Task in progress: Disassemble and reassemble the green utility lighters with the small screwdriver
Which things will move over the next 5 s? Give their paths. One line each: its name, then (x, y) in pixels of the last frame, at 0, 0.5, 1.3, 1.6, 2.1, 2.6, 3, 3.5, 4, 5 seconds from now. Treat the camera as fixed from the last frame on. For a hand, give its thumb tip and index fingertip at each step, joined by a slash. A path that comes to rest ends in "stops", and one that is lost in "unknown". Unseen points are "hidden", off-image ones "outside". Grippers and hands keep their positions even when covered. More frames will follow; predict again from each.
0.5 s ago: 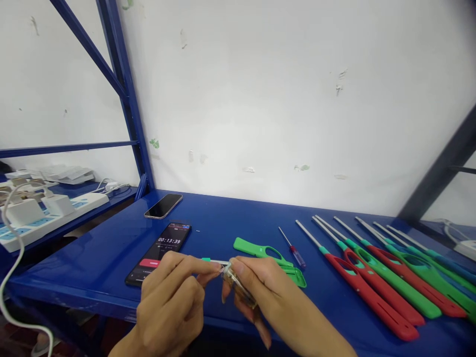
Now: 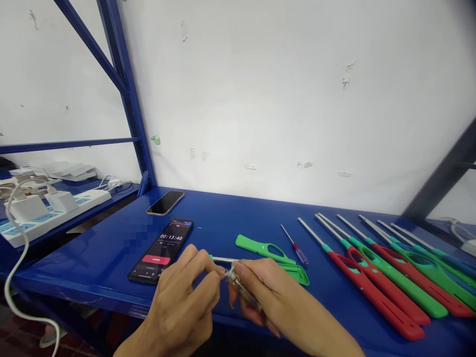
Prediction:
open green lighter body with metal barrel: (290, 272) (290, 272) (270, 268) (271, 269) (278, 269) stops
clear lighter fuel tank: (242, 287) (260, 274) (303, 254) (299, 269) (304, 272) (296, 264) (291, 263) (290, 261) (296, 257) (294, 256)
small white plastic valve lever: (228, 274) (247, 263) (295, 251) (290, 268) (295, 270) (288, 262) (282, 261) (281, 261) stops
left hand: (204, 271)/(207, 308) (215, 254)/(221, 261) (262, 264)/(272, 263) (266, 255)/(269, 265) (269, 254)/(268, 266) (267, 258)/(271, 263) stops
right hand: (230, 258)/(233, 305) (250, 246)/(252, 288) (302, 249)/(302, 259) (298, 265)/(299, 277) (303, 270)/(304, 282) (295, 260)/(295, 274) (290, 260)/(290, 273) (288, 260)/(287, 271) (292, 264)/(289, 259) (290, 264)/(287, 259)

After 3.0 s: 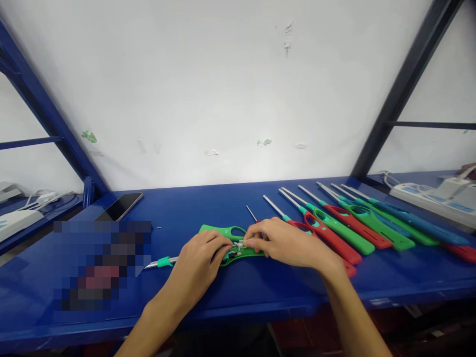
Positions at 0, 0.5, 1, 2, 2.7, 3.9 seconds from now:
right hand: (246, 241)/(248, 253) (243, 242)/(245, 252) (249, 244)/(246, 240) stops

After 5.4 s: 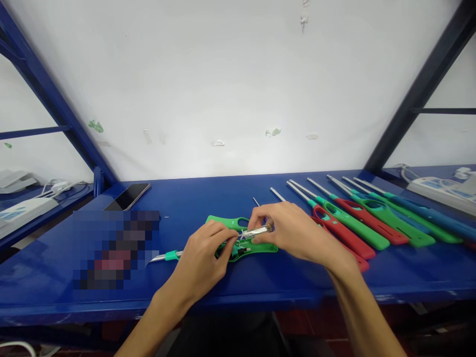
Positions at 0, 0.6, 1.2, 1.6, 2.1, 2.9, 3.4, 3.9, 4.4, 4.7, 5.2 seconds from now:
open green lighter body with metal barrel: (239, 250) (238, 250) (238, 249) (231, 251) (229, 253) (229, 254) (231, 254) (231, 257) (226, 259) (225, 255) (223, 254)
clear lighter fuel tank: (257, 232) (256, 233) (256, 233) (257, 233) (258, 238) (257, 244) (256, 243) (256, 243) (251, 244) (250, 241) (246, 246)
small white plastic valve lever: (245, 235) (243, 236) (243, 235) (243, 235) (245, 240) (245, 245) (246, 244) (245, 244) (240, 246) (238, 243) (234, 246)
left hand: (234, 237)/(241, 239) (234, 239)/(241, 241) (232, 238)/(238, 237) (204, 245)/(211, 242) (209, 255)/(220, 252) (215, 261)/(221, 254) (220, 277)/(230, 247) (212, 263)/(230, 252) (221, 268)/(225, 256) (217, 260)/(224, 251) (212, 257)/(222, 249)
right hand: (251, 237)/(253, 235) (249, 239)/(252, 237) (250, 241)/(251, 239) (250, 239)/(250, 239) (250, 243)/(252, 245) (253, 249)/(255, 247) (254, 248)/(255, 247) (252, 247)/(250, 248) (250, 247)/(246, 248) (246, 245)/(239, 244) (244, 248)/(234, 248)

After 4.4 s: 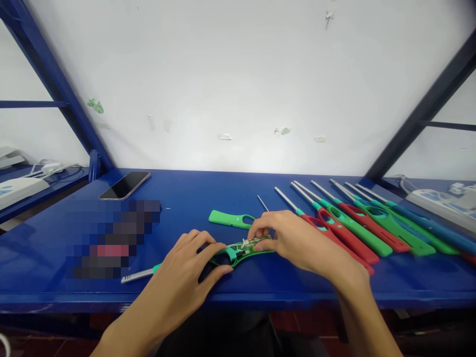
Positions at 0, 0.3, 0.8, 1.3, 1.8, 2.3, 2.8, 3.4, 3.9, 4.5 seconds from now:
clear lighter fuel tank: (257, 241) (256, 239) (252, 243) (251, 246) (243, 245) hidden hidden hidden hidden hidden
left hand: (226, 264)/(230, 252) (221, 256)/(229, 247) (216, 252)/(226, 244) (214, 253)/(227, 246) (215, 253)/(227, 245) (220, 254)/(222, 246) (219, 255)/(222, 247) (220, 256)/(220, 248) (219, 257)/(220, 237) (217, 255)/(221, 235)
right hand: (256, 245)/(252, 245) (251, 242)/(244, 241) (251, 245)/(240, 245) (245, 246)/(239, 244) (238, 243)/(230, 247) (237, 242)/(230, 252) (239, 238)/(233, 249) (240, 240)/(232, 251) (239, 241)/(232, 254) (239, 239)/(231, 249)

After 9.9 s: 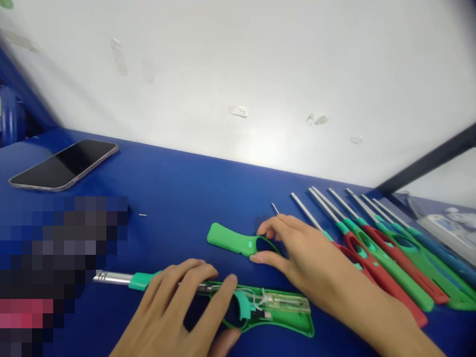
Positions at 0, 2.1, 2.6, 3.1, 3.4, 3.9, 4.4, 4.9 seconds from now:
open green lighter body with metal barrel: hidden hidden hidden (245, 306) (245, 306) (245, 306) (244, 310) (238, 286)
green lighter casing cover: (245, 244) (242, 245) (242, 245) (236, 235) (244, 217) (243, 257) (261, 275) (251, 272)

